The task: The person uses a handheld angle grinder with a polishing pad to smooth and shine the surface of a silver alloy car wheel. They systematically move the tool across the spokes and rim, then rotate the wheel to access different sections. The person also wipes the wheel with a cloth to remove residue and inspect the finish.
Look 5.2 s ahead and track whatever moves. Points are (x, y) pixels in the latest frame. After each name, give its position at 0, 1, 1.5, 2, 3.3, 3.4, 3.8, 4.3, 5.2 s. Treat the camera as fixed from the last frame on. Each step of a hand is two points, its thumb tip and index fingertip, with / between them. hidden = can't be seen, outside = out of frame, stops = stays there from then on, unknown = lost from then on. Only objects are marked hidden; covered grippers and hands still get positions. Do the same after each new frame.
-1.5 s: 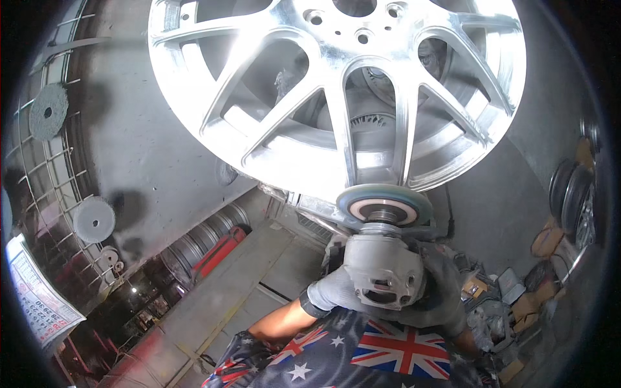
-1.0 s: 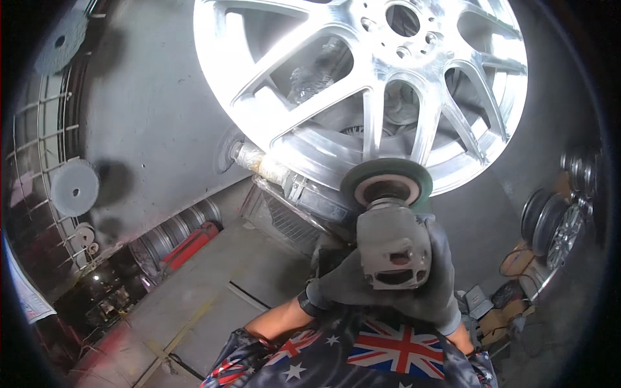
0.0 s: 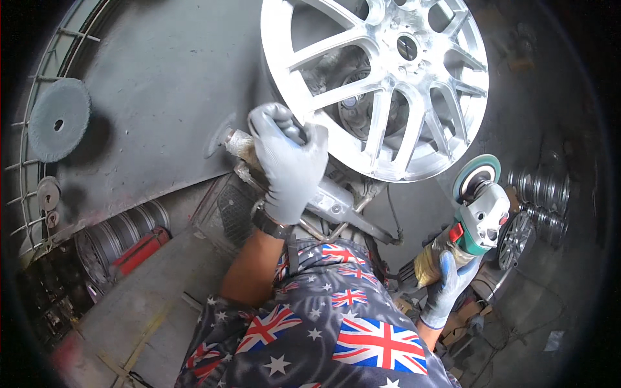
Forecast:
green angle grinder with polishing disc: (477, 218) (492, 219) (499, 206) (505, 194) (398, 132) stops
left hand: (315, 124)/(289, 112) (267, 127)/(250, 134) (276, 157)/(277, 159) (366, 201)/(365, 194) (414, 208)/(383, 172) (401, 199)/(366, 157) (398, 192)/(365, 139) (404, 200)/(374, 149) (405, 202)/(373, 149)
right hand: (446, 255)/(472, 227) (479, 237)/(478, 230) (498, 219)/(485, 202) (511, 219)/(494, 190) (389, 162)/(396, 109) (386, 161)/(392, 111) (385, 160)/(391, 108) (387, 161)/(394, 106) (384, 162)/(388, 108)

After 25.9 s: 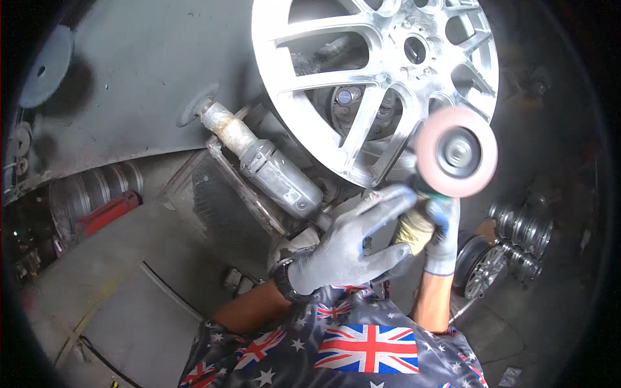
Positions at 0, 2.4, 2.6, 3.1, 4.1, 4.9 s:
green angle grinder with polishing disc: (435, 194) (412, 180) (394, 160) (384, 142) (383, 137) (381, 136)
left hand: (399, 244)/(404, 199) (390, 225)/(376, 174) (397, 211)/(381, 151) (392, 194)/(385, 158) (389, 191)/(379, 167) (388, 189)/(378, 164)
right hand: (431, 204)/(431, 170) (409, 198)/(421, 157) (375, 183)/(396, 128) (366, 172)/(384, 116) (360, 168)/(381, 110) (360, 166)/(382, 111)

